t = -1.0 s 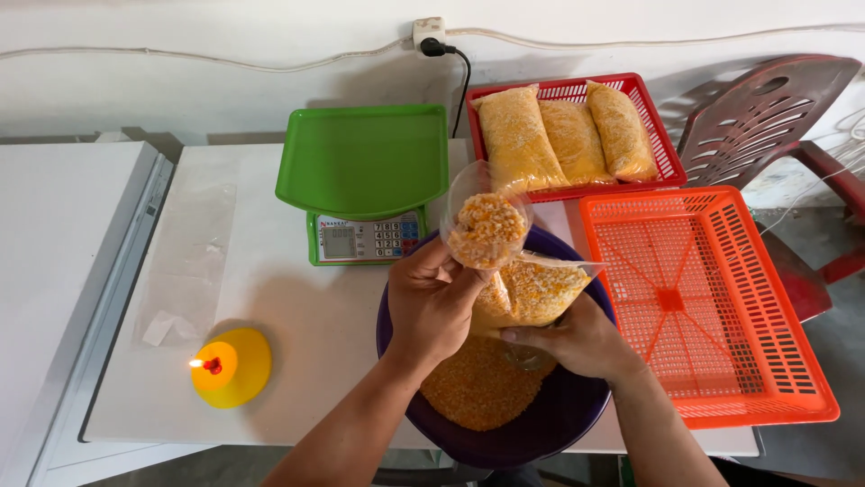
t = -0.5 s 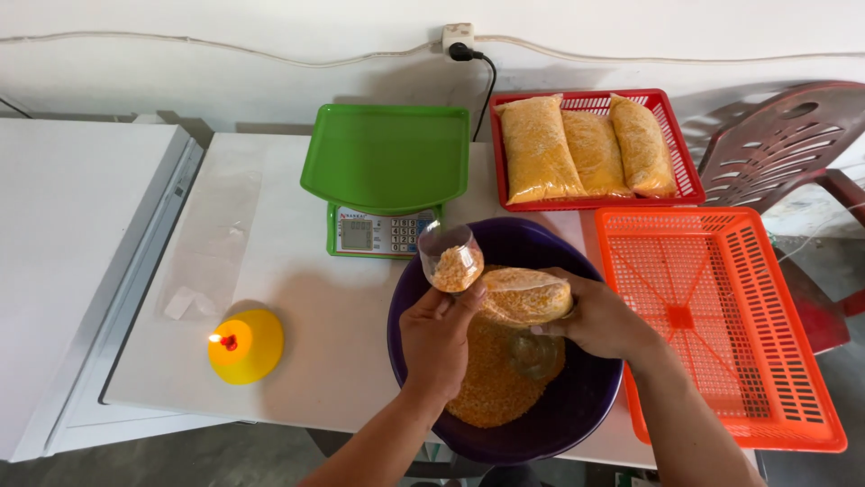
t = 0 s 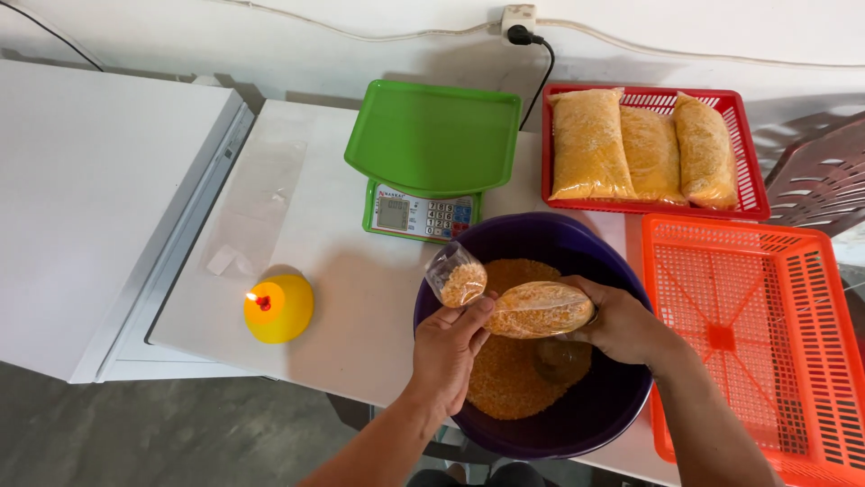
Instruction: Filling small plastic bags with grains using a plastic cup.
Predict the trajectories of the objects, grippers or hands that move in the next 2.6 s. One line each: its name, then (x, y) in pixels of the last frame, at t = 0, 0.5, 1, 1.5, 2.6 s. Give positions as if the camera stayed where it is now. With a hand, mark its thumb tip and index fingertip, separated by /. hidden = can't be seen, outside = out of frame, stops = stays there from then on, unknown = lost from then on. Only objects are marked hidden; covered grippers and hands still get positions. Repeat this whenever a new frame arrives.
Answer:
clear plastic cup funnel: (457, 276) (464, 275) (498, 294) hidden hidden
open plastic bag of grain: (538, 310) (540, 318) (543, 316) (563, 288) (556, 286)
left hand: (484, 305)/(490, 301) (478, 300)/(486, 307) (504, 357)/(494, 329) (558, 330)/(543, 258) (544, 313)/(519, 246)
right hand: (557, 338)/(547, 287) (566, 340)/(550, 293) (559, 339)/(547, 293) (542, 342)/(540, 289) (591, 274)/(588, 265)

